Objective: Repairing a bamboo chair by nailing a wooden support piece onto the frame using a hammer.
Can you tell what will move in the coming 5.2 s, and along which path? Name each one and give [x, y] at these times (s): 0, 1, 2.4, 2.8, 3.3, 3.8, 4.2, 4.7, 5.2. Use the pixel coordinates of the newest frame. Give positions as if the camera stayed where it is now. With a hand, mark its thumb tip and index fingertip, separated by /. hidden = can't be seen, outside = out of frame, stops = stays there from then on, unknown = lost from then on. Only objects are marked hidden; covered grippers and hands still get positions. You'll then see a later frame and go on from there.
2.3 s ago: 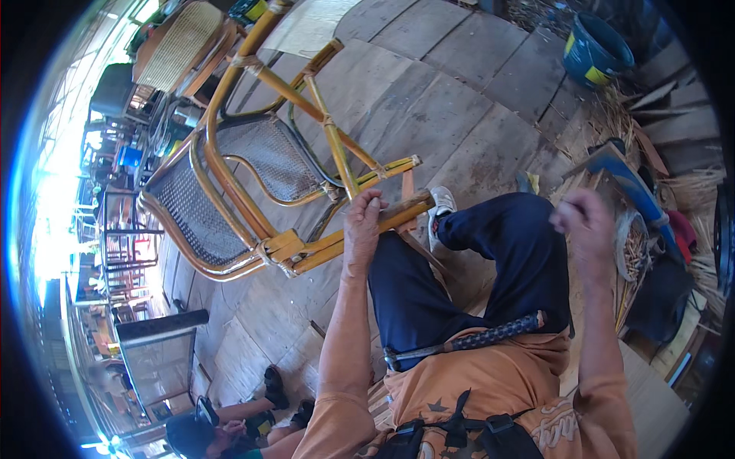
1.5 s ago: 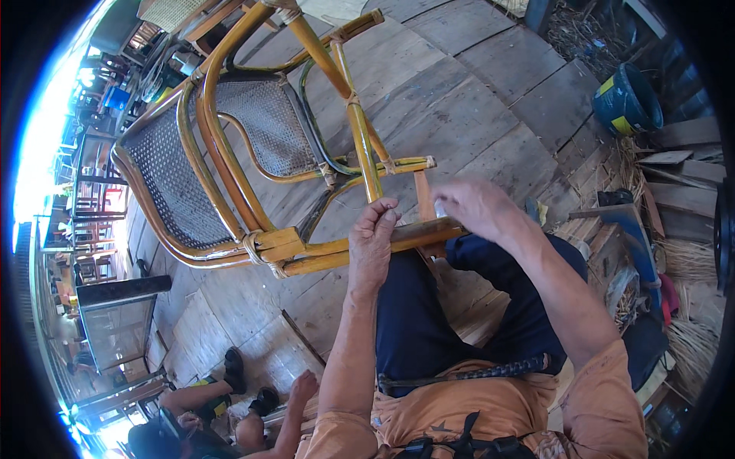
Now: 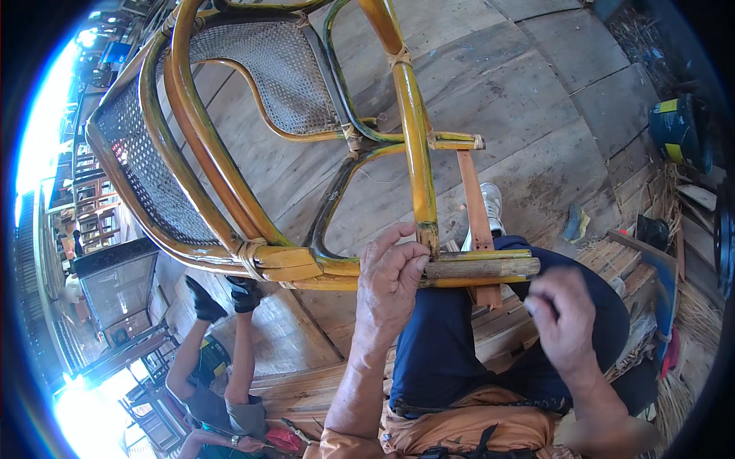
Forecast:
bamboo chair with woven cane back: [276, 132] [274, 134] [276, 150] [279, 147] [277, 151] [282, 157] stops
ball-peen hammer with dark handle: [488, 402] [545, 241] [509, 260] [504, 306] [542, 261] [547, 255] [523, 269] [508, 296] [503, 304]
left hand: [424, 262]/[422, 252] [424, 265]/[427, 254] [427, 265]/[426, 258] [426, 267]/[426, 257] [433, 290]/[417, 233] stops
right hand: [523, 313]/[529, 298] [559, 350]/[570, 320] [532, 339]/[545, 329] [528, 337]/[543, 332] [552, 334]/[553, 330] [540, 338]/[546, 332] [525, 348]/[539, 341] [521, 346]/[532, 344] [519, 343]/[534, 337]

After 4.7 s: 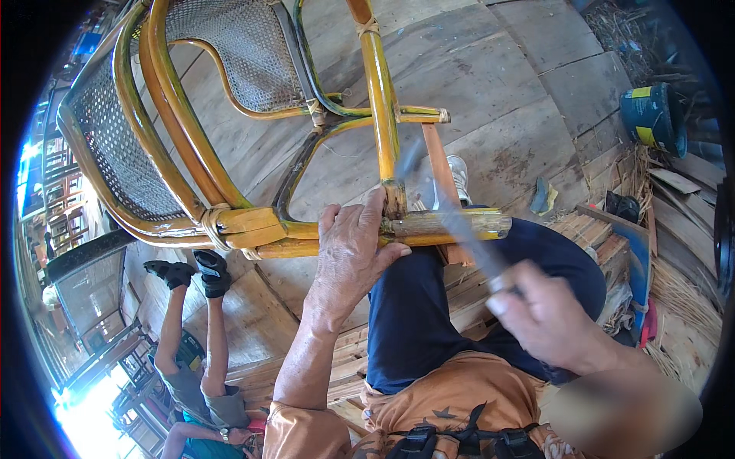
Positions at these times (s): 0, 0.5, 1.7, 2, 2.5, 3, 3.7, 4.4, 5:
bamboo chair with woven cane back: [247, 117] [243, 119] [210, 93] [209, 70] outside outside outside stops
ball-peen hammer with dark handle: [480, 252] [475, 259] [465, 222] [454, 213] [498, 232] [561, 240] [651, 295] [656, 300] hidden
flat light wooden board: hidden hidden hidden hidden [466, 225] [522, 229] [637, 275] hidden hidden
left hand: [406, 255]/[382, 191] [402, 254]/[382, 190] [413, 217]/[388, 160] [416, 204]/[389, 140] [400, 89]/[389, 41] [339, 115]/[314, 65] [342, 229]/[333, 215] [526, 156]/[490, 101] [542, 178]/[522, 135]
right hand: [498, 302]/[510, 302] [497, 298]/[511, 292] [449, 244]/[464, 226] [437, 236]/[447, 219] [479, 235]/[493, 230] [546, 242]/[551, 237] [653, 287]/[653, 282] [669, 296]/[668, 286] [560, 325]/[567, 316]

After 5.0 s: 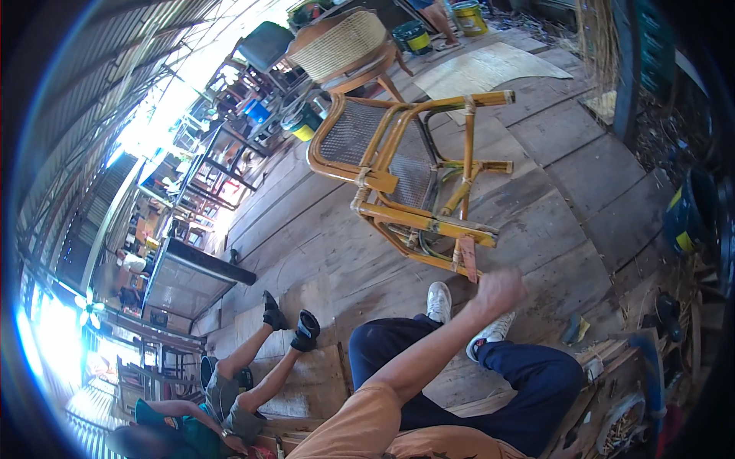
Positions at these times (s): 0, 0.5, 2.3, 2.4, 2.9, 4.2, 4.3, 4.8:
bamboo chair with woven cane back: [408, 172] [401, 171] [461, 152] [475, 173] [502, 177] [532, 177] [530, 174] [537, 162]
left hand: [522, 290]/[511, 264] [354, 201]/[363, 210] [393, 215]/[390, 204] [421, 243]/[415, 236] [444, 255]/[431, 247] [477, 328]/[490, 332] [482, 327]/[493, 331] [493, 315]/[500, 320]
right hand: [566, 439]/[578, 434] [574, 393]/[592, 378] [597, 162]/[615, 113] [612, 179]/[616, 144] [680, 188]/[666, 184] [667, 130]/[678, 127] [659, 148]/[671, 146] [652, 179]/[655, 180]

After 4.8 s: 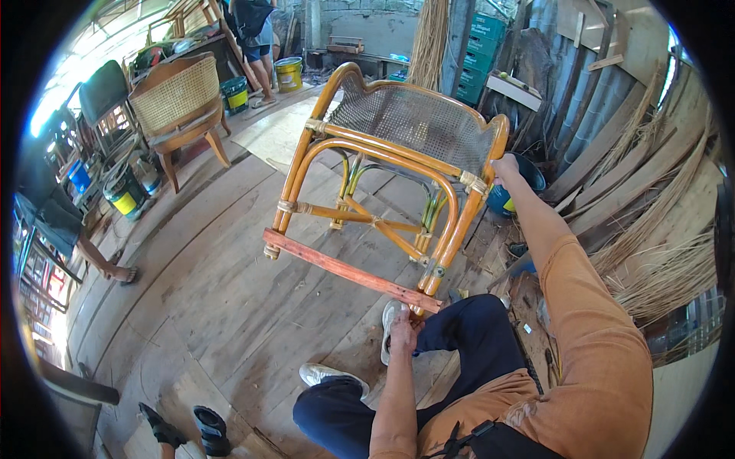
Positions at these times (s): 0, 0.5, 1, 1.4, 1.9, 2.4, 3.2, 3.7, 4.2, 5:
bamboo chair with woven cane back: [390, 178] [385, 183] [378, 176] [370, 158] [397, 159] [399, 162] [383, 171] [385, 185] [387, 157] [272, 191]
left hand: [404, 308]/[411, 309] [340, 314]/[342, 316] [374, 219]/[361, 211] [421, 231]/[410, 228] [454, 268]/[434, 263] [459, 265]/[442, 263] [437, 307]/[417, 301] [326, 209]/[300, 209] [327, 85]/[305, 95] [184, 290]/[182, 311]
right hand: [490, 160]/[491, 161] [486, 161]/[490, 156] [481, 152]/[484, 145] [463, 124]/[466, 123] [484, 143]/[487, 141] [495, 204]/[496, 207] [542, 219]/[537, 227] [480, 146]/[483, 150] [522, 149]/[514, 163] [374, 148]/[375, 148]

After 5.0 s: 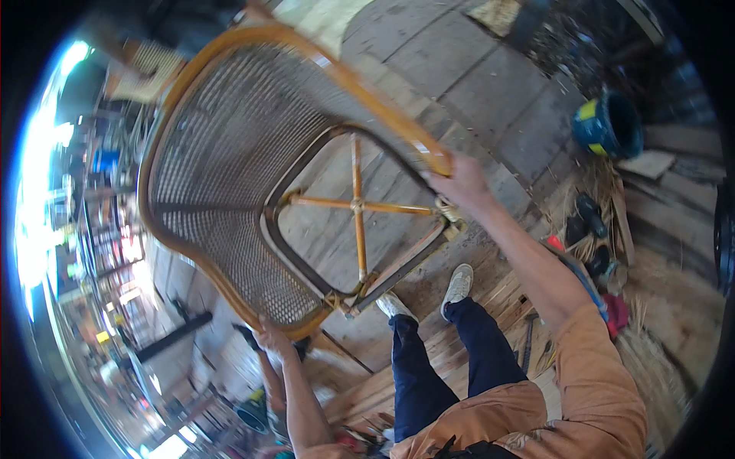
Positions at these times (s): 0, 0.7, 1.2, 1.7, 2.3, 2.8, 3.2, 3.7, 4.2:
bamboo chair with woven cane back: [304, 195] [298, 193] [298, 193] [298, 193] [295, 177] [285, 185] [285, 192] [285, 185] [291, 186]
left hand: [259, 314]/[262, 319] [307, 356]/[308, 364] [335, 368]/[338, 370] [237, 302]/[240, 305] [249, 298]/[254, 304] [251, 298]/[254, 302] [248, 293]/[253, 296] [246, 291]/[248, 291] [343, 350]/[347, 352]
right hand: [422, 174]/[426, 153] [503, 404]/[501, 409] [540, 269]/[533, 276] [455, 115]/[452, 128] [421, 127]/[435, 134] [430, 125]/[440, 132] [432, 122]/[446, 129] [413, 130]/[426, 125] [515, 328]/[520, 329]

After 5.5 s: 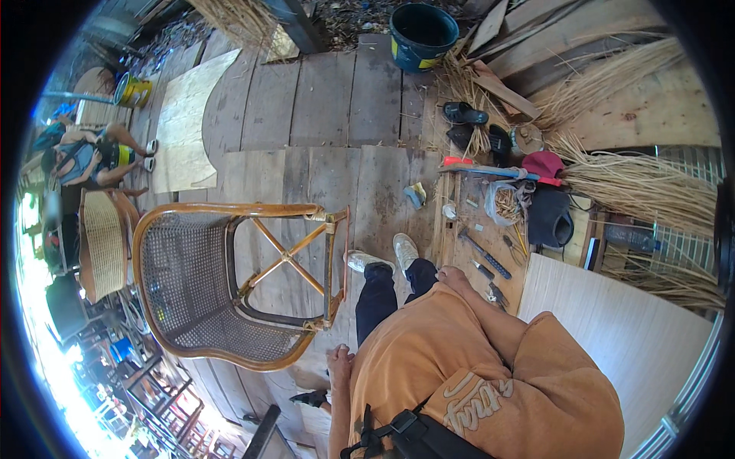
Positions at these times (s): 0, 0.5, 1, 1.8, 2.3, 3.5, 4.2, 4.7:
bamboo chair with woven cane back: [235, 281] [235, 281] [235, 281] [235, 281] [235, 281] [235, 281] [253, 279] [250, 284]
left hand: [343, 346]/[346, 345] [354, 364]/[359, 363] [343, 366]/[347, 363] [344, 368]/[351, 370] [343, 372]/[348, 374] [347, 285]/[330, 277] [307, 299]/[295, 294] [284, 305]/[270, 306]
right hand: [435, 276]/[438, 276] [449, 262]/[452, 259] [409, 261]/[416, 260] [403, 343]/[402, 337] [400, 357]/[405, 354] [396, 253]/[394, 252] [378, 237]/[377, 236] [282, 244]/[278, 232]

